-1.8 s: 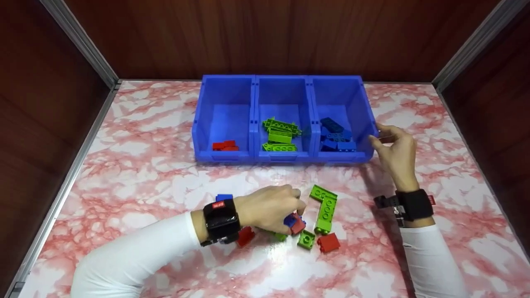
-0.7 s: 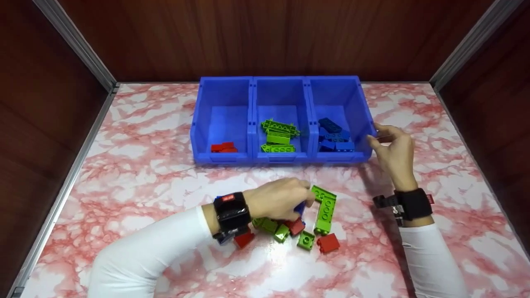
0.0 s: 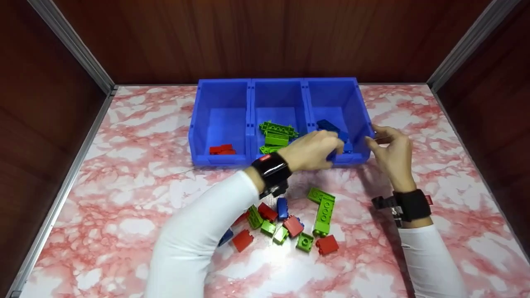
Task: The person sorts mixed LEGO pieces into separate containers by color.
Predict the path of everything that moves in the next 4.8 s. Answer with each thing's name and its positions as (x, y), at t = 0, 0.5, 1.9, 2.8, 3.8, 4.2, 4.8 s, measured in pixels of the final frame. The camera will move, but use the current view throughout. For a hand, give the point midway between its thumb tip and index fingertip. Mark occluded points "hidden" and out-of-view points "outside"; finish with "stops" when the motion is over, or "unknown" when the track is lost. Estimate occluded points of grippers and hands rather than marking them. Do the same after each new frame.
small blue brick: (332, 155) hidden (338, 138) stops
small blue brick: (282, 208) (282, 208) (282, 208) (286, 214) (317, 174) hidden hidden
left hand: (338, 159) (346, 138) (325, 176) (288, 215) (321, 180) (334, 145) (329, 133)

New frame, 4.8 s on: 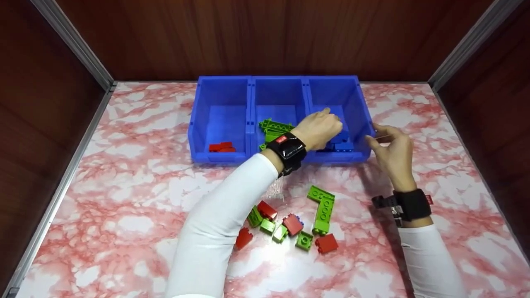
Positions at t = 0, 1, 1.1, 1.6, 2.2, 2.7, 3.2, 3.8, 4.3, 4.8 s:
small blue brick: hidden hidden hidden hidden (221, 204) (221, 204) (222, 202) (231, 185) (281, 170) (329, 152)
left hand: (329, 132) (329, 137) (328, 136) (329, 135) (291, 150) (242, 183) (230, 204) (242, 187) (289, 173) (334, 153)

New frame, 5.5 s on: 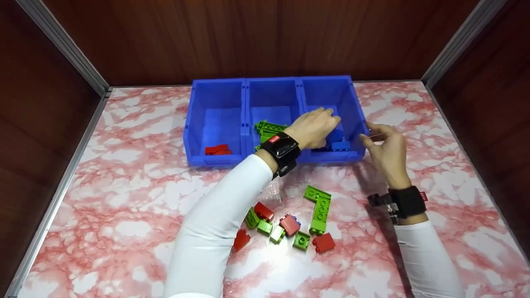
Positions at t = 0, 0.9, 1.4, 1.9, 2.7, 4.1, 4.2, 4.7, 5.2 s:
small red brick: (263, 211) (263, 211) (263, 211) (269, 215) (264, 195) (226, 131) (225, 132) (218, 136) (218, 136)
left hand: (333, 131) (321, 137) (292, 184) (273, 214) (272, 199) (226, 128) (225, 130) (229, 129) (258, 188)

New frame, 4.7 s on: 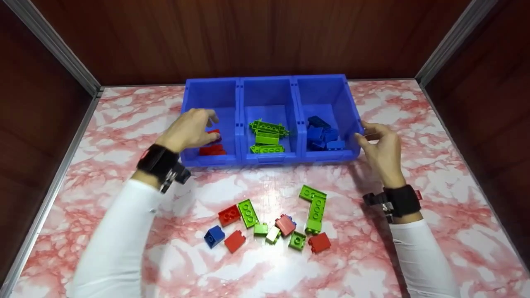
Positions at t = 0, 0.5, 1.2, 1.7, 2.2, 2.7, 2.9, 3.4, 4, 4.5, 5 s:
small green brick: (261, 229) (261, 229) (262, 230) (262, 229) (255, 192) (268, 152) (269, 143) hidden hidden (266, 145) (266, 145)
left hand: (223, 129) (253, 188) (267, 227) (267, 229) (263, 194) (274, 153) (276, 143) (270, 141) (285, 163) (265, 208) (258, 219)

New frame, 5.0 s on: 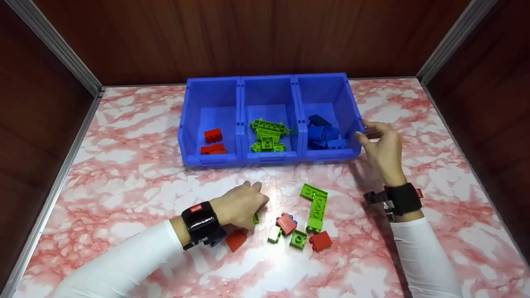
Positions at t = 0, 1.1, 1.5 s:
long green brick: (255, 218) (283, 140) (285, 129)
left hand: (259, 218) (288, 146) (287, 129)

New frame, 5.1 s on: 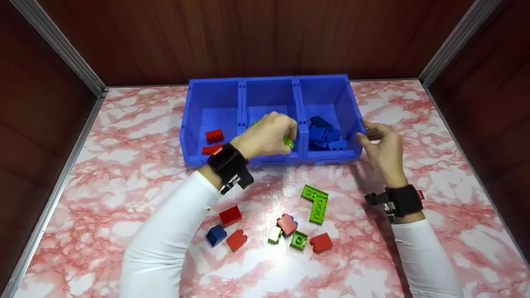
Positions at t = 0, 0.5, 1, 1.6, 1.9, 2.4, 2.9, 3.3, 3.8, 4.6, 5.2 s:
long green brick: (318, 211) (318, 211) (318, 211) (318, 211) (318, 211) hidden hidden hidden (299, 168) (291, 139) (289, 138)
left hand: (295, 145) (296, 138) (296, 137) (310, 161) (327, 197) (328, 212) (326, 211) (324, 207) (305, 173) (294, 144) (297, 138)

